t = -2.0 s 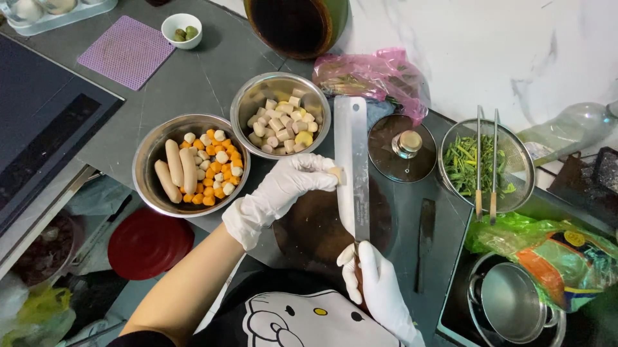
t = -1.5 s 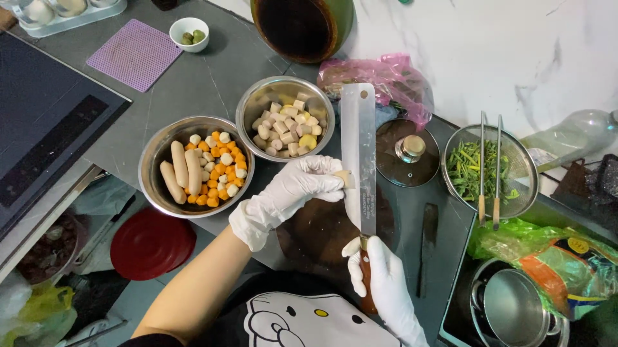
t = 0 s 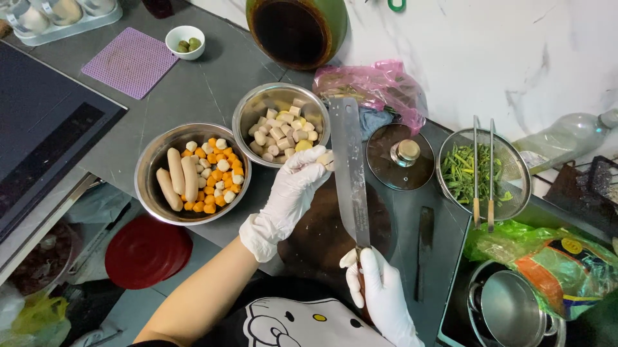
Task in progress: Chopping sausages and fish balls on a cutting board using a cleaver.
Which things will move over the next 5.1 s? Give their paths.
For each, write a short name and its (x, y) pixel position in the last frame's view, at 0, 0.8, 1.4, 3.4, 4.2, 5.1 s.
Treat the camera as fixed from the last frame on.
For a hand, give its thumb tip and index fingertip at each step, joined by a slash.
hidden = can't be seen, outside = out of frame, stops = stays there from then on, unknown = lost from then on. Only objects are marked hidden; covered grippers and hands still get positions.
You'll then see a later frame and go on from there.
cleaver with wooden handle: (351, 181) (350, 185) (354, 171) (358, 171) (383, 205) (368, 200)
steel bowl of pale chunks: (281, 124) (281, 124) (281, 124) (143, 99) (136, 94) (136, 94)
short pale sausage chunk: (326, 159) (320, 148) (339, 164) hidden hidden hidden
left hand: (318, 169)/(320, 152) (309, 152)/(315, 140) (327, 166)/(335, 158) (136, 133)/(141, 134) (200, 177)/(177, 152) (321, 179)/(325, 155)
right hand: (365, 251)/(345, 266) (368, 251)/(352, 271) (366, 241)/(348, 261) (366, 229)/(353, 245) (357, 261)/(370, 268) (345, 246)/(357, 247)

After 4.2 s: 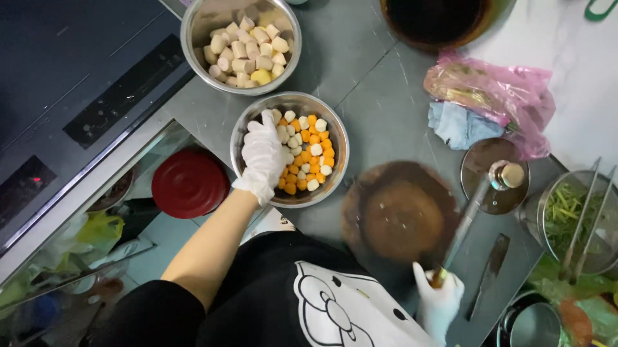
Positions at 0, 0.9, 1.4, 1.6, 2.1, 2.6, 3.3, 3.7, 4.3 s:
cleaver with wooden handle: (465, 224) (457, 219) (453, 212) (447, 212) (385, 245) (377, 246) (377, 247) (378, 238) (377, 254)
pale sausage: hidden hidden (405, 182) (410, 152) (355, 217) (355, 227) (347, 229) stops
left hand: (282, 145)/(266, 114) (413, 184)/(429, 161) (401, 193)/(412, 182) (403, 168)/(414, 148) (357, 230)/(360, 211) (371, 235)/(379, 216) (363, 233)/(366, 223) (361, 236)/(362, 224) (362, 237)/(358, 228)
right hand: (418, 269)/(430, 281) (418, 260)/(428, 262) (417, 258)/(424, 256) (416, 264)/(416, 267) (409, 300)/(412, 296) (409, 298)/(413, 295) (406, 287)/(413, 296) (408, 284)/(410, 297) (411, 302)/(415, 312)

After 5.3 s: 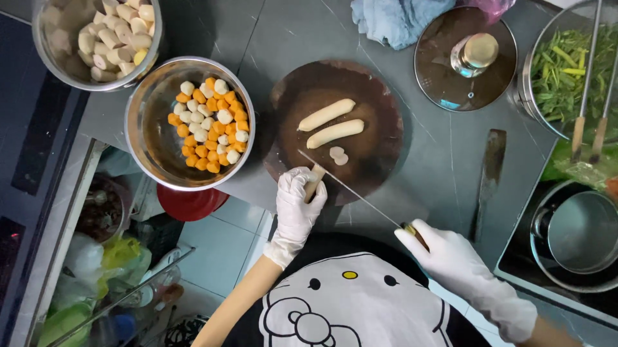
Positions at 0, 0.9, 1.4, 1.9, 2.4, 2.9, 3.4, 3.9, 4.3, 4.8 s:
cleaver with wooden handle: (354, 193) (343, 196) (348, 185) (349, 196) (352, 203) (312, 166) (335, 176) (348, 193) (334, 183) (348, 188)
right hand: (401, 235)/(413, 242) (379, 235)/(395, 242) (387, 226)/(396, 234) (394, 245)/(406, 248) (397, 250)/(413, 251) (351, 207)/(366, 213) (372, 215)/(385, 221) (391, 238)/(404, 240) (370, 221)/(386, 227) (384, 227)/(400, 235)

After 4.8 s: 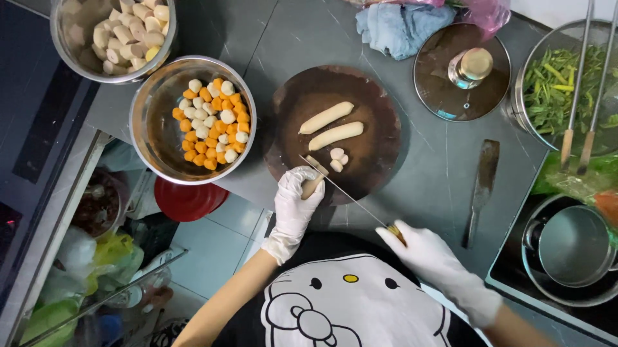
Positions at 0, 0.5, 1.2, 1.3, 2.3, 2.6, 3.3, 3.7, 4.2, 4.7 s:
cleaver with wooden handle: (348, 195) (347, 199) (357, 208) (342, 197) (346, 196) (345, 199) (334, 182) (344, 196) (337, 169) (344, 190)
right hand: (381, 234)/(397, 243) (389, 238)/(400, 249) (394, 248)/(407, 259) (377, 236)/(392, 246) (385, 237)/(400, 247) (379, 239)/(394, 246) (374, 223)/(387, 232) (376, 234)/(394, 243) (370, 211)/(381, 224) (383, 230)/(399, 239)

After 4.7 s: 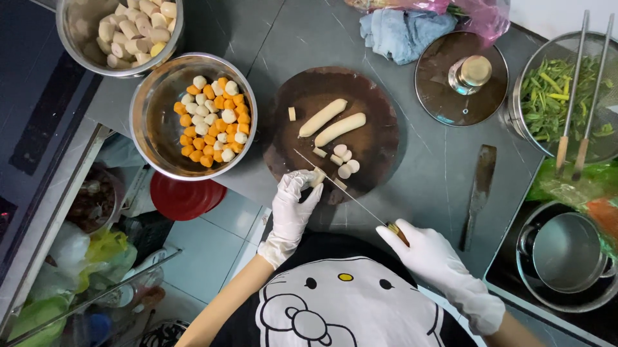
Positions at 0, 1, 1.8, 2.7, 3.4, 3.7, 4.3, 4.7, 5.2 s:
cleaver with wooden handle: (345, 191) (335, 174) (344, 196) (344, 189) (346, 194) (324, 178) (324, 179) (353, 176) (344, 176)
pale sausage: (316, 177) (313, 174) (314, 174) (308, 173) (311, 172) (314, 174) (308, 166) hidden hidden
left hand: (321, 188)/(314, 176) (318, 185)/(307, 178) (319, 184)/(311, 176) (316, 178)/(304, 173) (315, 178)/(306, 172) (316, 180)/(311, 173) (316, 181)/(311, 176) (305, 168)/(297, 156) (335, 174)/(278, 136)
right hand: (383, 231)/(398, 241) (368, 211)/(380, 220) (380, 233)/(397, 243) (382, 223)/(397, 230) (383, 231)/(399, 243) (358, 216)/(375, 228) (360, 217)/(378, 228) (384, 220)/(395, 228) (390, 222)/(404, 202)

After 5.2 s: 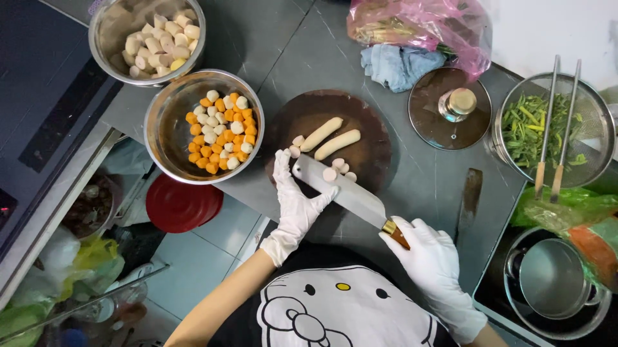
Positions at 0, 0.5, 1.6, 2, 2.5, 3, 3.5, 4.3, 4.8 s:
cleaver with wooden handle: (344, 193) (372, 227) (343, 203) (272, 149) (368, 150) (373, 191) (362, 205) (357, 176) (364, 168)
handful of sausage slices: (338, 171) (338, 171) (305, 162) (185, 123) (197, 129) stops
left hand: (336, 190)/(286, 151) (318, 163)/(285, 137) (324, 151)/(306, 132) (187, 111)/(169, 99) (316, 193)/(313, 170) (321, 187)/(329, 159) (326, 162)/(322, 159) (197, 142)/(198, 120) (312, 129)/(305, 117)
right hand: (385, 238)/(399, 220) (424, 274)/(423, 254) (362, 233)/(348, 248) (311, 195)/(297, 208) (386, 203)/(367, 211) (400, 237)/(379, 247) (394, 250)/(381, 258) (383, 228)/(366, 232) (379, 228)/(365, 225)

